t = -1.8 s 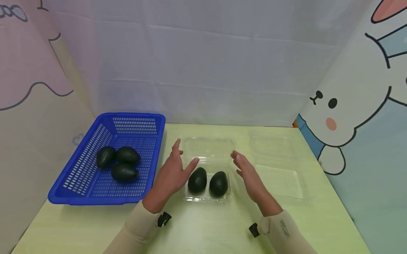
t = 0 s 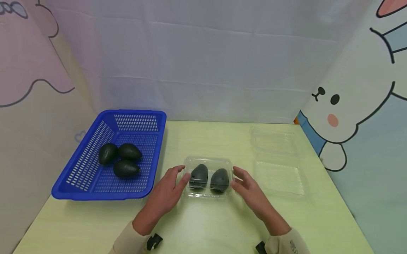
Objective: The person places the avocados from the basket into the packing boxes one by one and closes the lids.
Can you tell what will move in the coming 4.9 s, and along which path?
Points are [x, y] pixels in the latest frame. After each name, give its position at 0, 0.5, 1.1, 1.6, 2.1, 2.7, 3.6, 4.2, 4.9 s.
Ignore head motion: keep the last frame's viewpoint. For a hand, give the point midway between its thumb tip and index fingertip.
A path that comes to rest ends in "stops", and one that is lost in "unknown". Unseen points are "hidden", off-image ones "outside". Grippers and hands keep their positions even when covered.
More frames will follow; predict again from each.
left hand: [186, 170] [186, 173] [181, 175] [182, 177] [182, 177] [185, 179] stops
right hand: [231, 174] [230, 177] [231, 180] [233, 180] [232, 182] stops

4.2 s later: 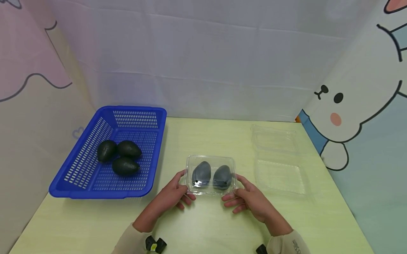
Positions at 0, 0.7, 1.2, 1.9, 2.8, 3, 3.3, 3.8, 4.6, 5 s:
clear plastic clamshell box: [211, 175] [211, 175] [211, 175] [211, 174] [211, 167] [211, 164] [211, 158] [212, 150] [212, 145] [212, 145]
left hand: [186, 179] [186, 179] [186, 179] [186, 179] [187, 171] [186, 167] [186, 162] [189, 155] [190, 151] [187, 154]

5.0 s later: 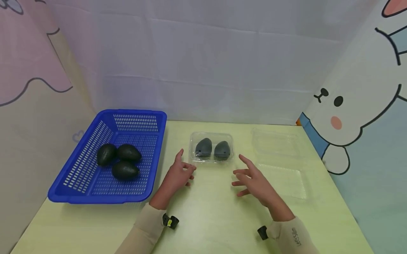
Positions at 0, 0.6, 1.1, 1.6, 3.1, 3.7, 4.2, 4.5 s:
clear plastic clamshell box: [279, 163] [279, 163] [279, 163] [279, 163] [279, 164] [276, 166] [275, 170] [273, 172]
left hand: [187, 157] [187, 158] [190, 154] [183, 148] [133, 134] [136, 142] [139, 150] [138, 153]
right hand: [237, 164] [264, 157] [280, 156] [300, 154] [311, 173] [306, 177] [304, 183] [302, 186]

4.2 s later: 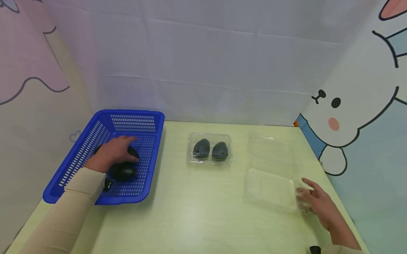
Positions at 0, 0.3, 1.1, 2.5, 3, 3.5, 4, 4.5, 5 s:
clear plastic clamshell box: [272, 171] [271, 173] [266, 178] [261, 182] stops
dark green avocado: [129, 153] [130, 153] [130, 154] [132, 143] [144, 139] [166, 147] [193, 161] [210, 169] [227, 172]
left hand: [136, 150] [136, 153] [135, 156] [135, 145] [147, 141] [169, 149] [195, 163] [212, 172] [228, 175]
right hand: [301, 184] [300, 187] [294, 192] [291, 196] stops

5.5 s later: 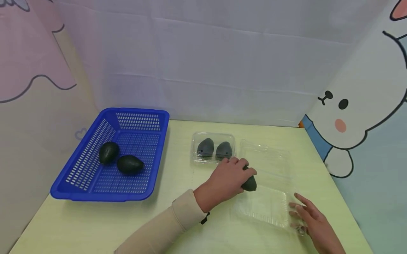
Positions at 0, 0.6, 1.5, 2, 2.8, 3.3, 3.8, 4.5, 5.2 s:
dark green avocado: [247, 181] [257, 190] [253, 190] [253, 189] [250, 187] stops
left hand: [248, 182] [257, 188] [255, 188] [254, 182] [231, 167] [204, 153] [177, 146] [155, 151] [141, 156]

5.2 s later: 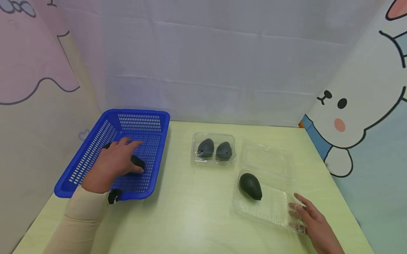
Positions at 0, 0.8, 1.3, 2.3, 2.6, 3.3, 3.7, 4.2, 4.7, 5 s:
dark green avocado: [134, 164] [134, 164] [134, 165] [133, 166] [133, 167] [131, 167] [130, 166] [133, 160] [147, 154] [169, 156]
left hand: [142, 156] [138, 167] [139, 167] [135, 168] [134, 168] [133, 169] [132, 169] [135, 162] [150, 156] [170, 157]

